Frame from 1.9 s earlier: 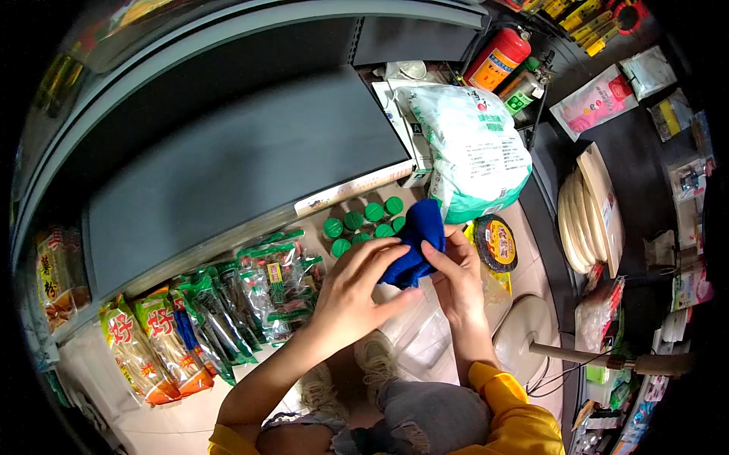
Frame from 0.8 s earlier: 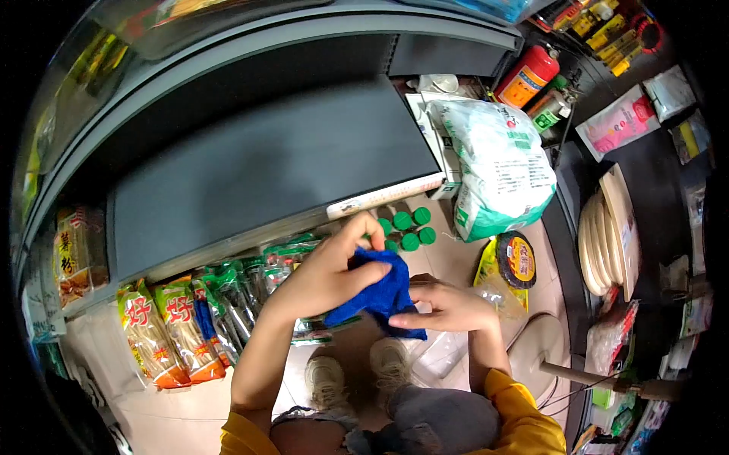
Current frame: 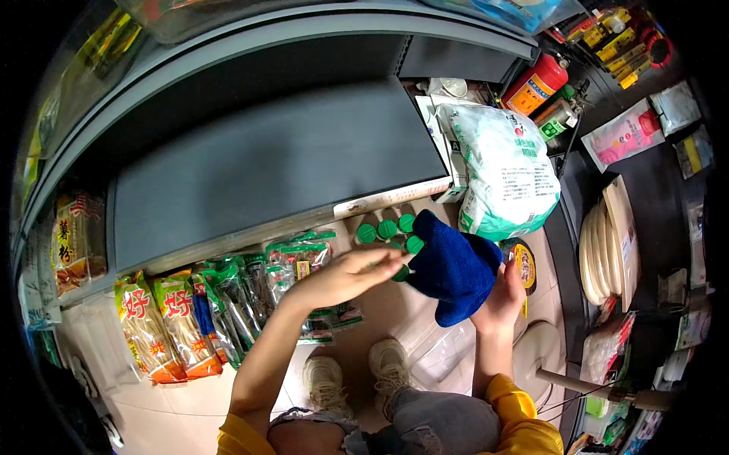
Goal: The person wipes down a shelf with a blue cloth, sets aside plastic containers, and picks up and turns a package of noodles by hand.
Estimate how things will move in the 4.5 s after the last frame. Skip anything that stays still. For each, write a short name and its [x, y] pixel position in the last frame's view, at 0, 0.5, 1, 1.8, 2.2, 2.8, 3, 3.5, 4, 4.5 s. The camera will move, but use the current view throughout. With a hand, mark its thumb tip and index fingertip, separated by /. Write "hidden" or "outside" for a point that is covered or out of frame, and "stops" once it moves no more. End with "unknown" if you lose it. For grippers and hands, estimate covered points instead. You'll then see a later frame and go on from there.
blue cleaning cloth: [453, 268] [449, 256] [401, 219] [414, 178] [452, 170] [410, 219] [371, 223] [385, 221] [400, 158] [313, 171]
left hand: [398, 268]/[404, 261] [411, 275]/[415, 252] [350, 211]/[345, 194] [299, 151]/[299, 135] [305, 145]/[300, 110] [317, 188]/[317, 177] [347, 203]/[343, 206] [362, 221]/[367, 212] [325, 208]/[321, 198] [300, 232]/[283, 205]
right hand: [516, 262]/[471, 236] [514, 266]/[481, 235] [471, 228]/[467, 228] [498, 179]/[503, 174] [548, 182]/[552, 155] [488, 177]/[491, 161] [401, 238]/[399, 199] [373, 244]/[389, 209] [403, 158]/[400, 153] [326, 184]/[317, 161]

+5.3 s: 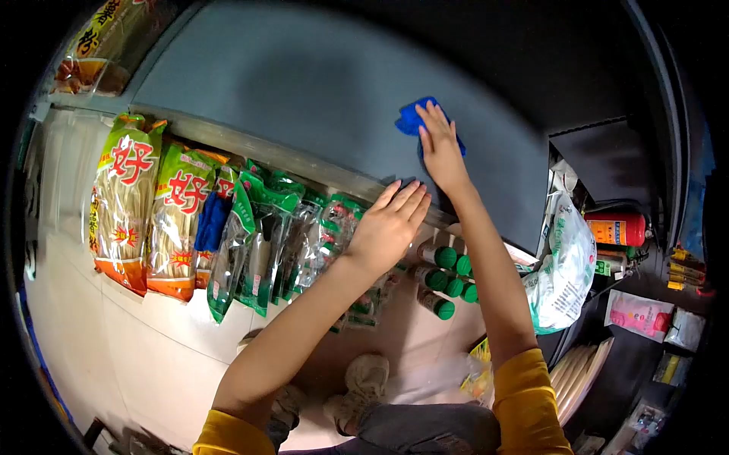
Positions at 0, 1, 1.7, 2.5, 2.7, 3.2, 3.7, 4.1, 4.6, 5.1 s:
blue cleaning cloth: [419, 118] [535, 171] [509, 181] [488, 180] [480, 176] [422, 129] [348, 130] [461, 157] [419, 95] [501, 113]
left hand: [417, 228]/[425, 196] [426, 230]/[432, 196] [426, 230]/[432, 196] [429, 234]/[433, 196] [428, 232]/[430, 196] [430, 236]/[431, 195] [413, 237]/[423, 204] [426, 230]/[429, 195] [426, 233]/[428, 194] unknown
right hand: [424, 128]/[421, 108] [541, 187]/[547, 173] [502, 204]/[506, 183] [483, 190]/[490, 174] [473, 193]/[483, 172] [418, 151]/[414, 128] [364, 158]/[330, 149] [469, 188]/[452, 163] [431, 115]/[415, 96] [508, 127]/[502, 109]

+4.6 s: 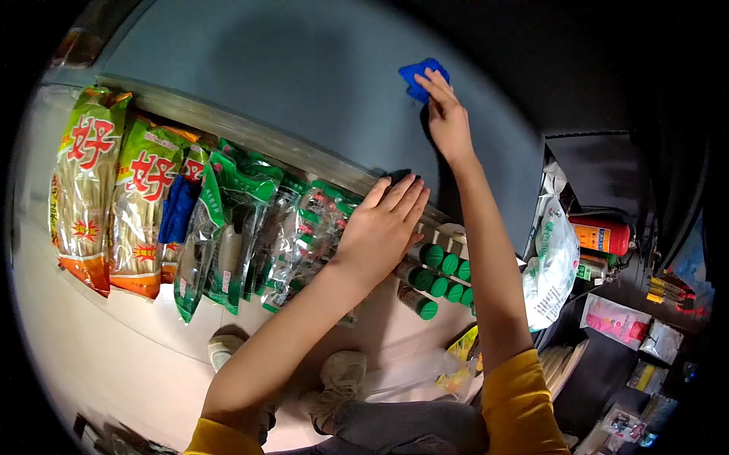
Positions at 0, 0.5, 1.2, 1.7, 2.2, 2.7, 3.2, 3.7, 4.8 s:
blue cleaning cloth: [423, 78] [502, 108] [483, 106] [527, 165] [470, 97] [450, 61] [523, 122] [546, 154] [535, 242]
right hand: [433, 102]/[418, 79] [508, 124]/[504, 104] [498, 130]/[490, 104] [529, 189]/[526, 164] [487, 111]/[487, 91] [452, 68]/[449, 53] [528, 128]/[524, 111] [546, 167]/[549, 152] [530, 248]/[534, 234]

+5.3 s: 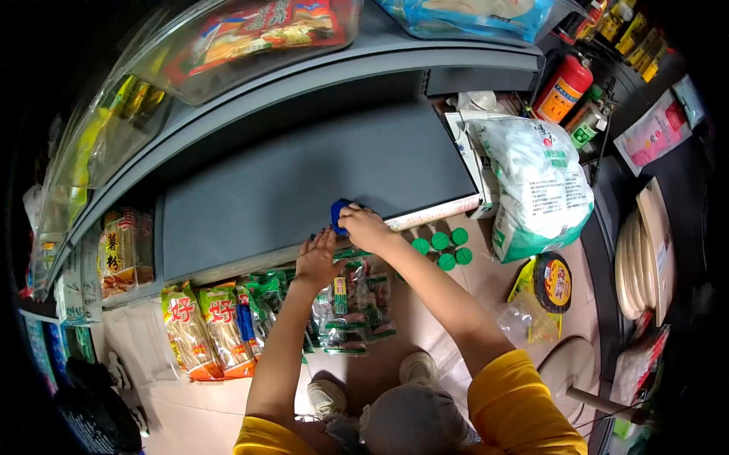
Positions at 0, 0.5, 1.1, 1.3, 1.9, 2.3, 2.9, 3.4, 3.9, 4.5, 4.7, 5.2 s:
blue cleaning cloth: [342, 214] [435, 190] [498, 216] [489, 238] [463, 304] [429, 249] [287, 230] [209, 260] [169, 268] [260, 295] [286, 354] [381, 418]
left hand: [345, 261]/[331, 230] [343, 258]/[330, 228] [343, 259]/[330, 229] [342, 259]/[332, 226] [362, 259]/[351, 232] [317, 268]/[308, 242] [253, 284]/[243, 260] [184, 321]/[181, 305] [164, 336]/[161, 323] [154, 322]/[155, 311] [196, 323]/[191, 298] [323, 388]/[333, 375]
right hand: [354, 230]/[340, 224] [443, 200]/[442, 196] [513, 219]/[500, 198] [512, 244]/[501, 218] [472, 303]/[470, 294] [436, 258]/[435, 247] [283, 241]/[286, 229] [203, 268]/[208, 264] [163, 272]/[166, 264] [237, 298]/[246, 291] [259, 343]/[272, 336] [363, 415]/[375, 406]

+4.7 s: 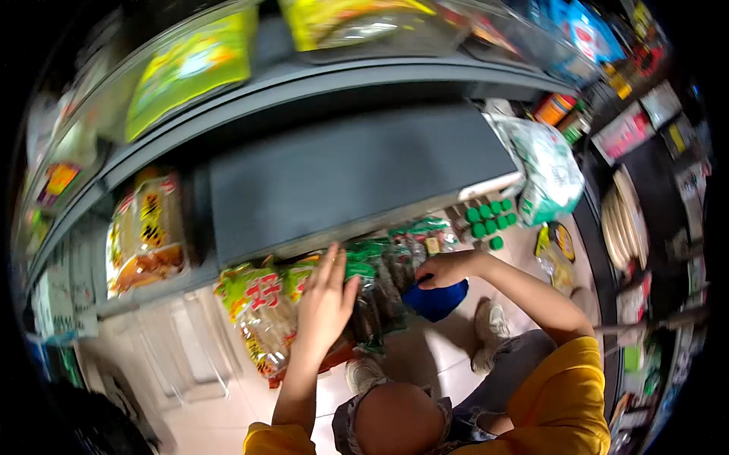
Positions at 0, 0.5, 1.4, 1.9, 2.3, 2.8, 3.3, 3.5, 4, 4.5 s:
blue cleaning cloth: [435, 299] [508, 340] [403, 318] [332, 368] [194, 390] [102, 334] [120, 240] stops
left hand: [358, 279]/[340, 252] [485, 312]/[489, 299] [403, 330]/[394, 314] [318, 389]/[304, 367] [184, 393]/[175, 381] [90, 337]/[86, 326] [109, 255]/[109, 249] [96, 279]/[83, 263] [180, 376]/[171, 364] [224, 398]/[224, 389]
right hand: [419, 290]/[419, 285] [502, 337]/[502, 331] [428, 305]/[412, 294] [359, 349]/[342, 345] [219, 357]/[216, 349] [271, 367]/[269, 349] [511, 393]/[512, 389] [486, 402]/[480, 402] [443, 415]/[438, 417] [424, 419]/[419, 423]

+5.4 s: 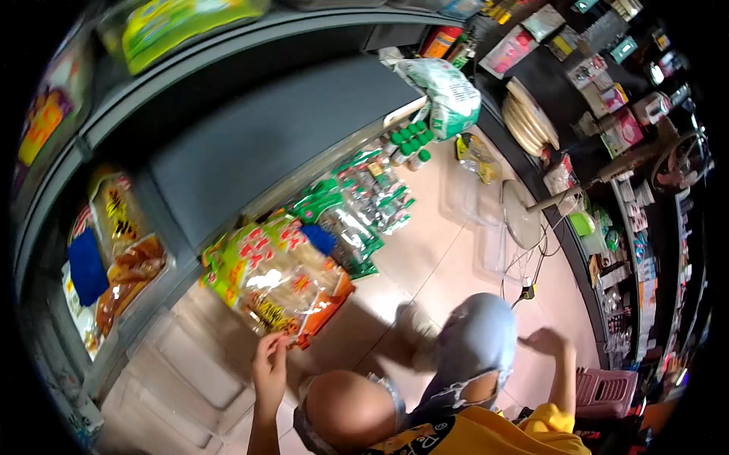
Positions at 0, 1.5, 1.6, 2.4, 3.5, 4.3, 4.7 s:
clear plastic bin: [501, 248] [501, 248] [500, 250] [516, 274] [373, 188] [389, 198] [450, 252]
left hand: [284, 344]/[282, 336] [492, 269]/[484, 260] [492, 267]/[483, 257] [492, 286]/[492, 281] [387, 276]/[367, 247] [371, 270]/[361, 249] [416, 296]/[412, 272]
right hand: [521, 343]/[530, 348] [500, 276]/[497, 278] [497, 277]/[494, 280] [528, 310]/[525, 319] [461, 210]/[454, 209] [453, 221]/[447, 217] [482, 272]/[474, 276]

